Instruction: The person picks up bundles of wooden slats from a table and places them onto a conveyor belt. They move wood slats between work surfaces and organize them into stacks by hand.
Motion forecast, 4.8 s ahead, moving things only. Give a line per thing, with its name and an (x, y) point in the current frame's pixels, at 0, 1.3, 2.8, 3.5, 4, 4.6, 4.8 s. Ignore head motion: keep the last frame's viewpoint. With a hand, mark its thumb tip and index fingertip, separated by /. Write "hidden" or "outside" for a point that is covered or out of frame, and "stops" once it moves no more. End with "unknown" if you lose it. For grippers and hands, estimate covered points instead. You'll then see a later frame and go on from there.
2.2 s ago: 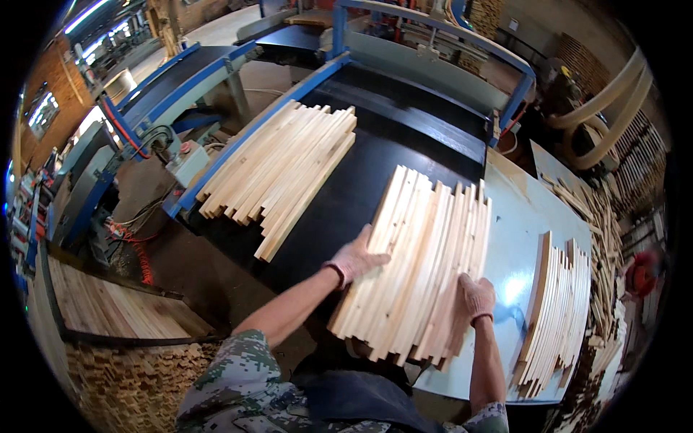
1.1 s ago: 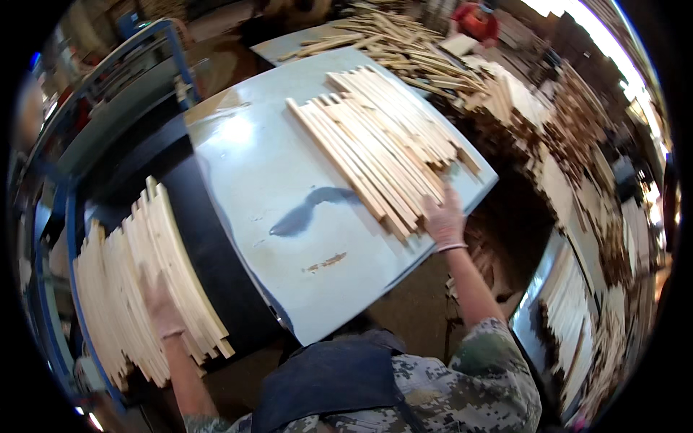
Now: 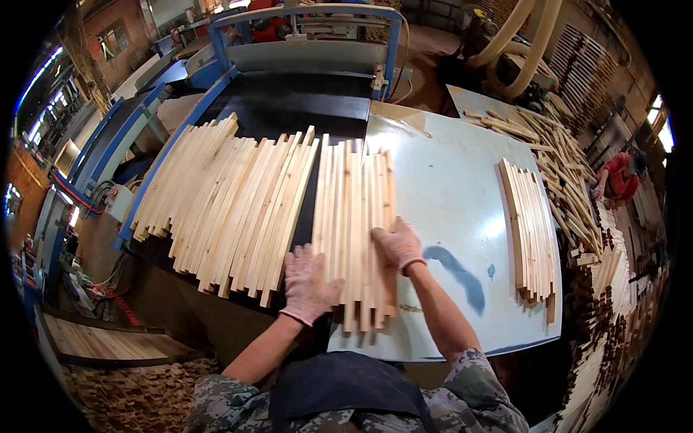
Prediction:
bundle of pale wooden slats: (355, 227) (315, 222) (347, 104) stops
small bunch of wooden slats: hidden (411, 238) (411, 243) (411, 243) (415, 242) (415, 243) (396, 240)
bundle of pale wooden slats: (531, 229) (531, 229) (531, 229) (532, 233) (519, 236) (462, 244) (436, 247)
left hand: (341, 283)/(320, 252) (312, 268)/(302, 237) (147, 198)/(141, 188) (360, 259)/(354, 238) (391, 276)/(373, 246) (397, 273)/(382, 245) (386, 268)/(371, 241)
right hand: (377, 230)/(395, 227) (406, 242)/(431, 223) (359, 230)/(373, 215) (512, 255)/(525, 245) (545, 234)/(548, 240) (492, 243)/(493, 249) (458, 246)/(465, 253)

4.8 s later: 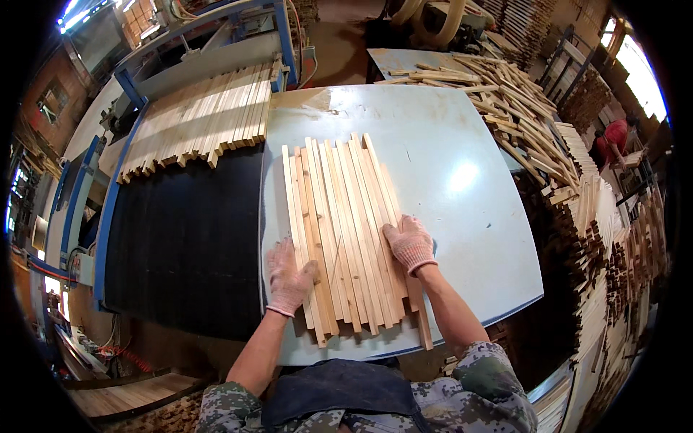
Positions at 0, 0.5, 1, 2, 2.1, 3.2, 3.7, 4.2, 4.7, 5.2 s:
small bunch of wooden slats: (306, 238) (304, 244) (311, 249) (431, 296) (431, 296) hidden hidden hidden hidden hidden
large bundle of pale wooden slats: hidden (602, 214) (602, 214) (602, 214) (602, 214) (602, 214) (598, 219) (597, 219) (593, 218) (588, 221)
left hand: (315, 266)/(293, 241) (306, 255)/(290, 234) (301, 248)/(290, 223) (517, 316)/(518, 308) (522, 316)/(524, 307) (576, 227)/(569, 221) (582, 206)/(573, 204) (582, 211)/(573, 211) (570, 214)/(564, 208) (572, 213)/(567, 210)
right hand: (389, 224)/(404, 228) (397, 247)/(409, 238) (418, 294)/(426, 283) (490, 365)/(489, 358) (496, 365)/(493, 358) (593, 287)/(588, 287) (597, 255)/(595, 253) (596, 254)/(593, 251) (593, 259)/(596, 249) (597, 259)/(600, 257)

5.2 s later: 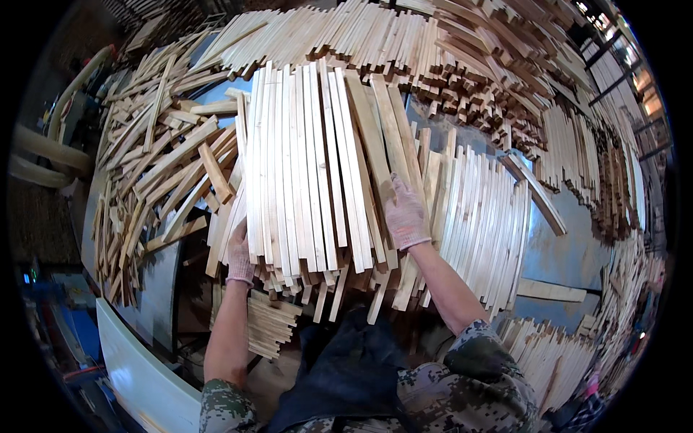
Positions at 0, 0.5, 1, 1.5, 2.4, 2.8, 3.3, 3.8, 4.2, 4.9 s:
large bundle of pale wooden slats: (303, 168) (304, 167) (302, 164) (304, 173) (306, 231) (310, 231) (312, 274) (314, 276) (301, 277) outside
left hand: (254, 227)/(253, 217) (248, 226)/(248, 215) (243, 225)/(247, 214) (249, 223)/(256, 216) (272, 281)/(268, 265) (269, 269)/(263, 255) (284, 313)/(286, 304) (270, 292)/(287, 287) (261, 307)/(278, 304) outside/(237, 429)
right hand: (386, 197)/(396, 177) (384, 195)/(387, 185) (376, 195)/(383, 167) (369, 175)/(378, 165) (392, 238)/(394, 222) (390, 227)/(391, 218) (393, 269)/(391, 258) (389, 262)/(381, 260) (395, 241)/(384, 244) (217, 398)/(219, 396)

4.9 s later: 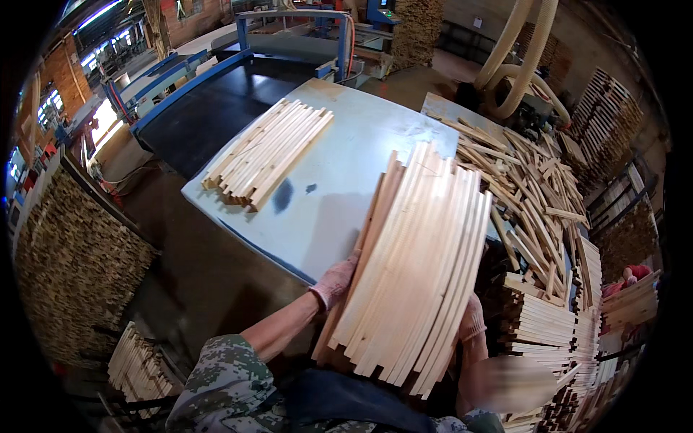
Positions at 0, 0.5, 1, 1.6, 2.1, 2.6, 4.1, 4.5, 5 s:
large bundle of pale wooden slats: (412, 265) (354, 228) (355, 189) (356, 186) (338, 170) (342, 169) (319, 161) (223, 126) (195, 133)
left hand: (356, 250)/(362, 269) (307, 215)/(310, 215) (320, 172)/(325, 172) (302, 166)/(307, 169) (306, 157)/(311, 147) (311, 160)/(311, 157) (295, 161)/(300, 157) (197, 128)/(216, 124) (180, 133)/(188, 133)
right hand: (462, 286)/(451, 284) (400, 239)/(403, 234) (399, 193)/(399, 196) (403, 220)/(406, 225) (387, 199)/(402, 190) (372, 180)/(389, 192) (349, 170)/(352, 179) (241, 129)/(245, 139) (199, 134)/(212, 143)

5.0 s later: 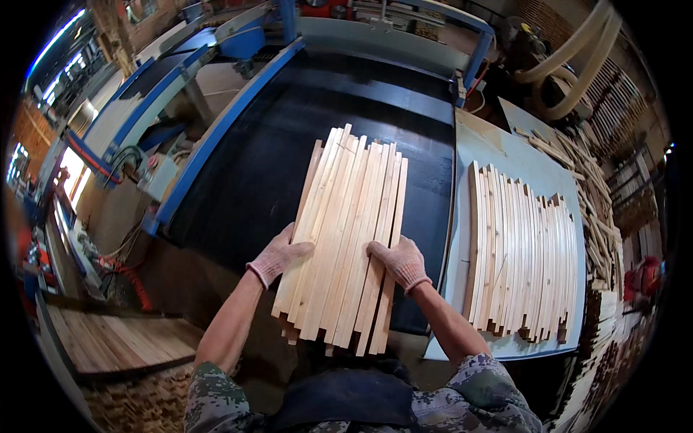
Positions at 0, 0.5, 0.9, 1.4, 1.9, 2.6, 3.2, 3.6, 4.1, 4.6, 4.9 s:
large bundle of pale wooden slats: (344, 238) (302, 203) (247, 179) (241, 177) (239, 178) (235, 172) (334, 205) (314, 198) (301, 185) (294, 184) (314, 195)
left hand: (313, 245)/(310, 231) (268, 189)/(256, 184) (222, 170)/(203, 168) (213, 165)/(199, 159) (214, 170)/(210, 161) (202, 170)/(211, 149) (309, 201)/(303, 175) (280, 209)/(269, 194) (276, 206)/(271, 177) (264, 202)/(260, 177) (335, 226)/(333, 200)
right hand: (371, 246)/(388, 249) (323, 210)/(345, 213) (256, 184)/(283, 191) (242, 186)/(272, 186) (236, 197)/(273, 186) (240, 197)/(275, 184) (353, 221)/(370, 210) (332, 217)/(350, 211) (314, 217)/(343, 202) (506, 327)/(519, 320) (524, 327)/(539, 326)

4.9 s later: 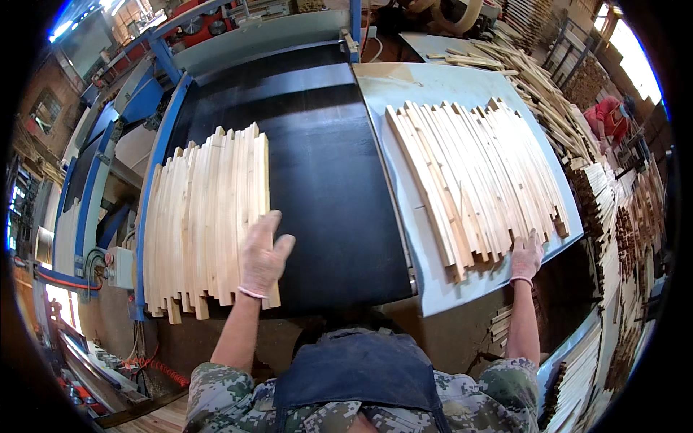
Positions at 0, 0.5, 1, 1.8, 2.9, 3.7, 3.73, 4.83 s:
small bunch of wooden slats: (429, 189) (429, 189) (411, 181) (366, 193) (317, 209) stops
bundle of pale wooden slats: (463, 182) (471, 187) (455, 185) (406, 185) (364, 200) (371, 195) (371, 194) (357, 136)
left hand: (289, 238)/(276, 216) (422, 249)/(411, 217) (406, 230)/(385, 201) (388, 255)/(356, 228) (159, 295)/(136, 295) (144, 288)/(123, 289) (144, 290)/(123, 290) (155, 304)/(142, 301)
right hand: (520, 239)/(535, 231) (506, 248)/(525, 235) (492, 245)/(506, 235) (439, 175)/(448, 179) (514, 197)/(520, 179) (420, 201)/(427, 184) (421, 198)/(427, 180) (418, 175)/(434, 157)

